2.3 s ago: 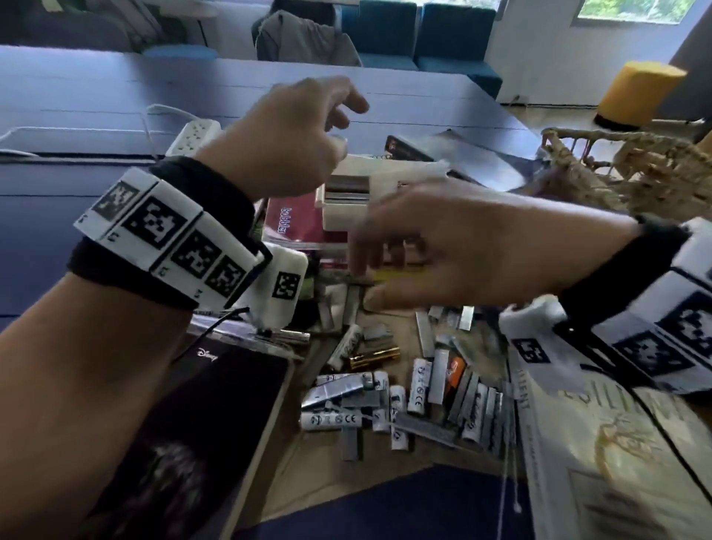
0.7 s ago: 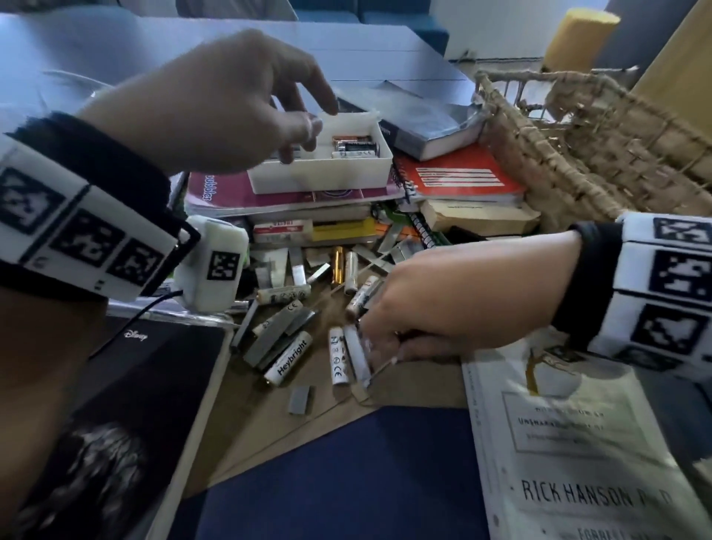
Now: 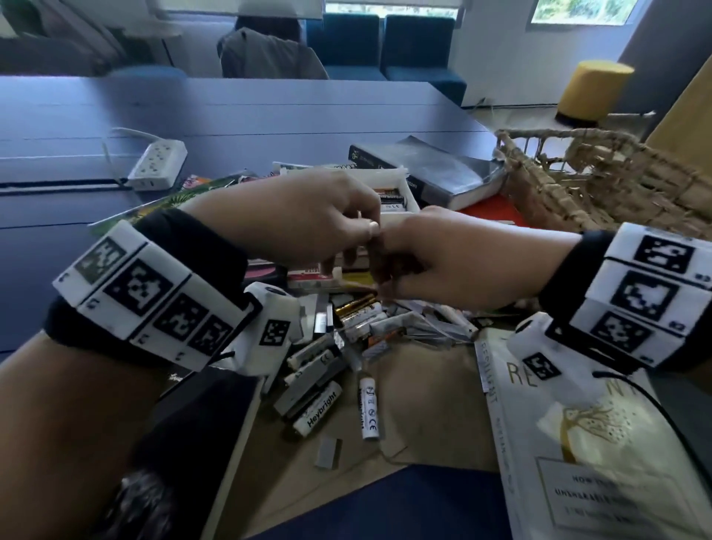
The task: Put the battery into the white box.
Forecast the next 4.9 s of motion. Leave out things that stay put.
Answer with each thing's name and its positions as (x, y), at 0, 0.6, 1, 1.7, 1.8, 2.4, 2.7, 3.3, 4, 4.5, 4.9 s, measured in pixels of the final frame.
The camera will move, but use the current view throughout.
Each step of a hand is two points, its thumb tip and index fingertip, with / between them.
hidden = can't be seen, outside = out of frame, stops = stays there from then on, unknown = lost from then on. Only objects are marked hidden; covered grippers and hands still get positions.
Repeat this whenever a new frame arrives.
white zip tie: (394, 308) (383, 213) (332, 137) (328, 172) (313, 168) (309, 167) (317, 160) (323, 134) (352, 130) (360, 151) (362, 152)
white zip tie: hidden (383, 228) (342, 159) (407, 89) (399, 102) (366, 145) (367, 155) (385, 147) (380, 153) (377, 155) (370, 159)
left hand: (382, 226)/(372, 248) (371, 149)/(353, 153) (307, 90)/(298, 107) (280, 129)/(281, 134) (297, 144)/(295, 147) (291, 139)/(291, 132) (284, 132)/(280, 122) (279, 127)/(273, 124) (318, 147)/(302, 152) (306, 168)/(312, 159) (306, 185)/(318, 168)
right hand: (381, 288)/(387, 284) (368, 167)/(372, 173) (336, 105)/(342, 108) (468, 71)/(477, 56) (456, 80)/(466, 66) (396, 125)/(401, 124) (387, 143)/(390, 139) (391, 110)/(382, 115) (392, 101)/(390, 109) (400, 121)/(393, 125) (394, 137)/(387, 140)

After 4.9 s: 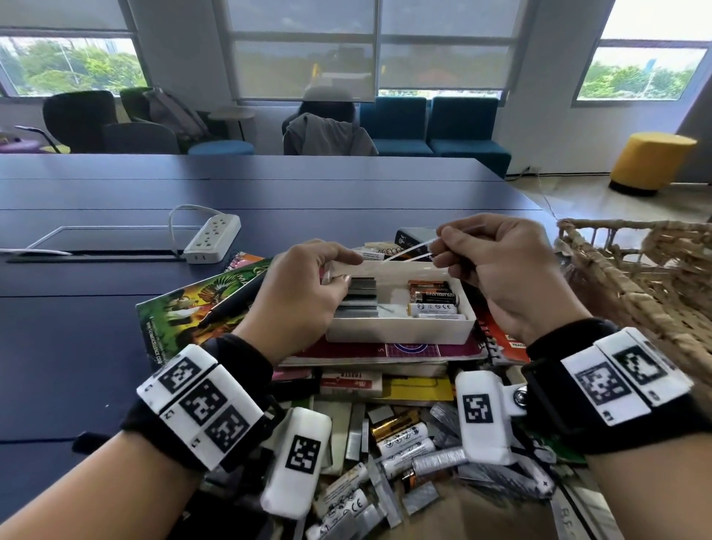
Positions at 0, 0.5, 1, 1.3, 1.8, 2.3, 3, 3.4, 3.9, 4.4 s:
white zip tie: (412, 249) (415, 256) (421, 257) (426, 254) (423, 256) hidden hidden hidden hidden hidden
gray staple strip: hidden hidden hidden hidden hidden hidden hidden (443, 376) (440, 295) (429, 274)
left hand: (350, 276)/(364, 260) (347, 272)/(369, 264) (346, 273)/(365, 271) (346, 273)/(363, 273) (346, 273)/(361, 272) (367, 254)/(375, 264) (405, 352)/(395, 369) (410, 375)/(413, 381) (450, 428)/(447, 421) (473, 484)/(442, 440)
right hand: (446, 233)/(439, 235) (422, 246)/(421, 245) (427, 252)/(428, 246) (441, 241)/(440, 231) (437, 243)/(437, 242) (400, 341)/(402, 336) (436, 429)/(432, 412) (433, 365)/(444, 365) (445, 270)/(449, 282) (442, 247)/(447, 258)

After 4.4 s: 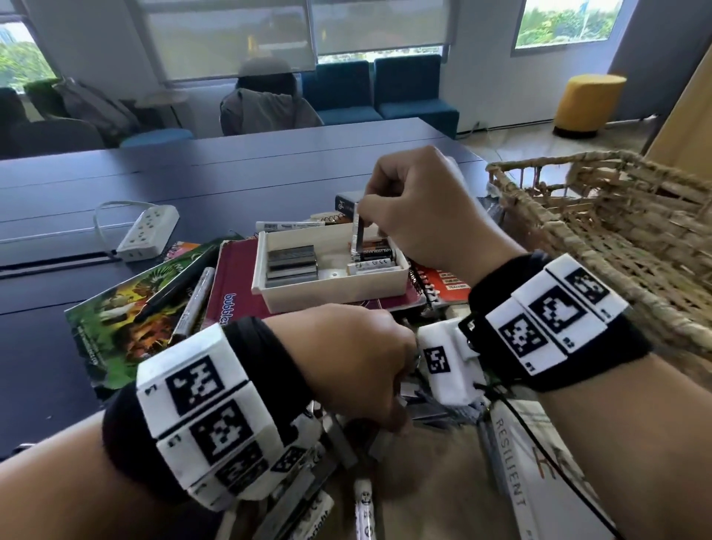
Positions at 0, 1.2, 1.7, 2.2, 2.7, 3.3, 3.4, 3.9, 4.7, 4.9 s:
gray staple strip: (357, 232) (367, 213) (366, 218) (344, 233) (305, 252) hidden hidden hidden hidden hidden
gray staple strip: hidden (385, 323) (385, 337) (388, 347) (355, 328) (312, 304) (306, 263) (302, 214) (299, 248) (295, 251)
gray staple strip: hidden hidden hidden hidden hidden hidden hidden (309, 221) (346, 187) (342, 188)
left hand: (416, 416)/(381, 382) (391, 336)/(383, 336) (385, 351)/(382, 342) (378, 357)/(386, 343) (376, 362)/(374, 356) (327, 280)/(322, 280) (314, 247)/(311, 247) (297, 205)/(295, 203) (296, 240)/(287, 238) (299, 250)/(296, 239)
right hand: (365, 202)/(372, 213) (371, 194)/(361, 180) (370, 200)/(351, 195) (352, 214)/(350, 215) (325, 245)/(323, 237) (354, 231)/(331, 235) (352, 232)/(328, 230) (300, 252)/(298, 220) (340, 210)/(341, 193) (337, 212)/(337, 194)

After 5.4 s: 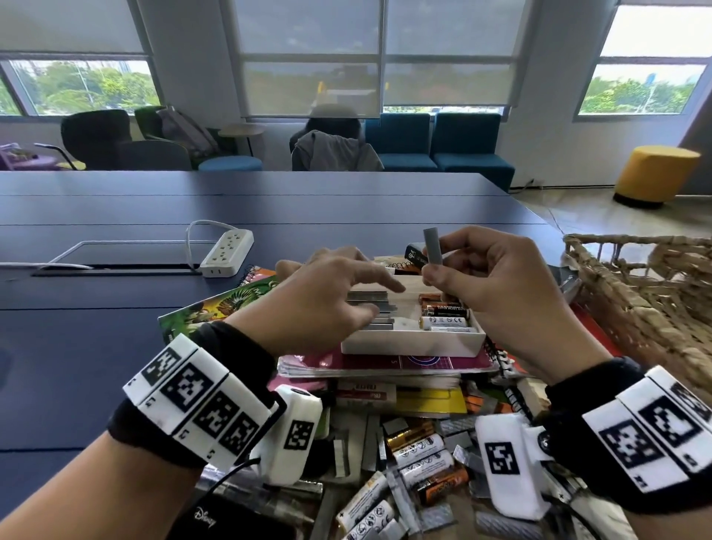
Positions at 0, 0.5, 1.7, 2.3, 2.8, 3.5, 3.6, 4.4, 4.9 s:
gray staple strip: (433, 248) (433, 248) (368, 313) hidden hidden hidden hidden hidden hidden
gray staple strip: hidden hidden hidden outside outside outside outside (419, 338) (425, 347)
left hand: (382, 306)/(409, 293) (364, 303)/(416, 313) (348, 264)/(367, 264) (377, 316)/(388, 319) (422, 343)/(419, 348) (390, 304)/(386, 313) (392, 307)/(388, 317) (387, 331)/(398, 342) (409, 340)/(402, 349)
right hand: (425, 271)/(425, 253) (424, 272)/(425, 253) (386, 317)/(373, 316) (424, 300)/(412, 298) (427, 438)/(432, 424) outside outside (433, 355)/(431, 339) (435, 368)/(428, 353)

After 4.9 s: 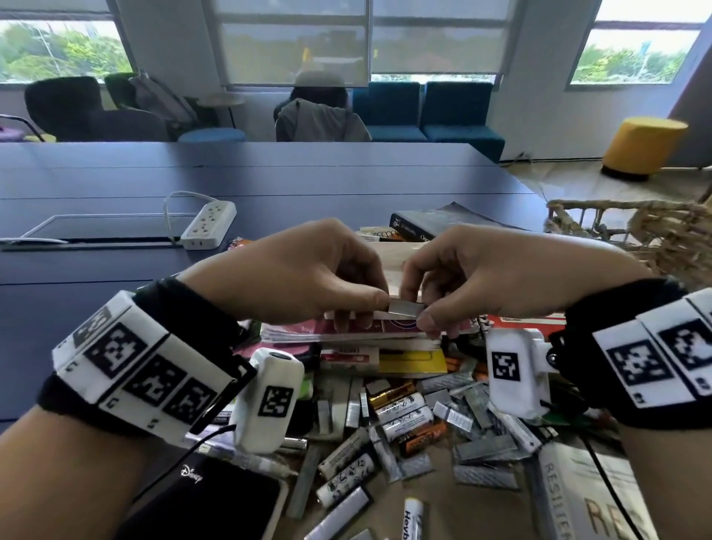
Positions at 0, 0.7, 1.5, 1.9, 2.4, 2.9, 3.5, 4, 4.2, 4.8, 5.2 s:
gray staple strip: (405, 308) (392, 317) (355, 264) (353, 262) (353, 262) hidden hidden hidden hidden hidden hidden
gray staple strip: hidden (416, 336) (395, 250) (381, 246) (385, 255) hidden hidden hidden hidden hidden hidden
gray staple strip: hidden hidden hidden hidden hidden hidden hidden (432, 365) (423, 296) (436, 208) (443, 205)
left hand: (388, 301)/(382, 310) (376, 305)/(370, 318) (346, 271)/(353, 269) (344, 264)/(352, 259) (347, 265)/(356, 256) (369, 272)/(373, 270) (405, 355)/(398, 359) (408, 363)/(401, 364) (417, 373)/(410, 373) (497, 453)/(483, 425) (480, 462)/(473, 435)
right hand: (415, 328)/(407, 314) (421, 343)/(409, 324) (402, 262)/(392, 246) (387, 255)/(379, 245) (388, 259)/(385, 253) (396, 265)/(396, 263) (455, 387)/(449, 370) (444, 379)/(448, 366) (430, 302)/(439, 302) (443, 218)/(453, 219) (448, 212)/(457, 215)

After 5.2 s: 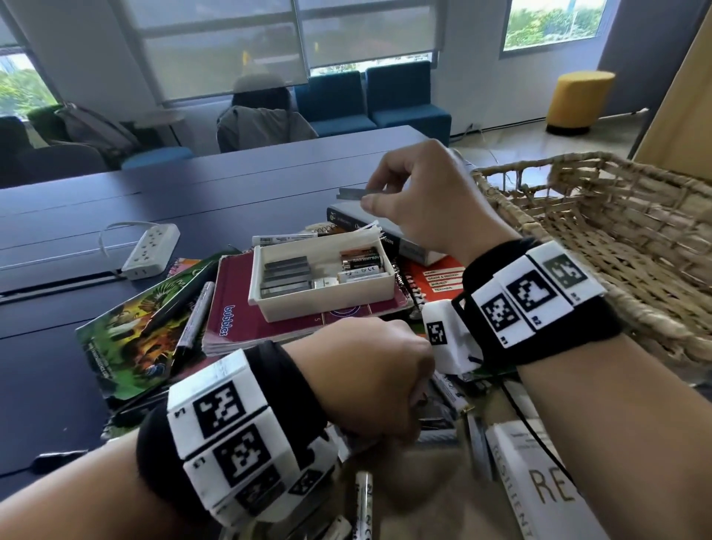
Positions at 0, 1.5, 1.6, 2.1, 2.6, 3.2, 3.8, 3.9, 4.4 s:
gray staple strip: (354, 194) (343, 210) (342, 211) (332, 224) (309, 253) (288, 269) stops
gray staple strip: hidden (403, 320) (406, 317) (294, 185) (284, 220) (267, 206) (292, 244) (292, 245) (290, 261)
left hand: (418, 424)/(411, 401) (395, 334)/(406, 312) (398, 331)/(401, 321) (285, 194)/(303, 200) (283, 228)/(290, 227) (267, 217)/(270, 211) (288, 249)/(298, 239) (288, 251)/(297, 238) (283, 256)/(295, 253)
right hand: (361, 199)/(370, 200) (350, 216)/(360, 217) (350, 216)/(360, 219) (341, 229)/(350, 229) (323, 259)/(326, 255) (310, 269)/(300, 263) (326, 265)/(315, 259) stops

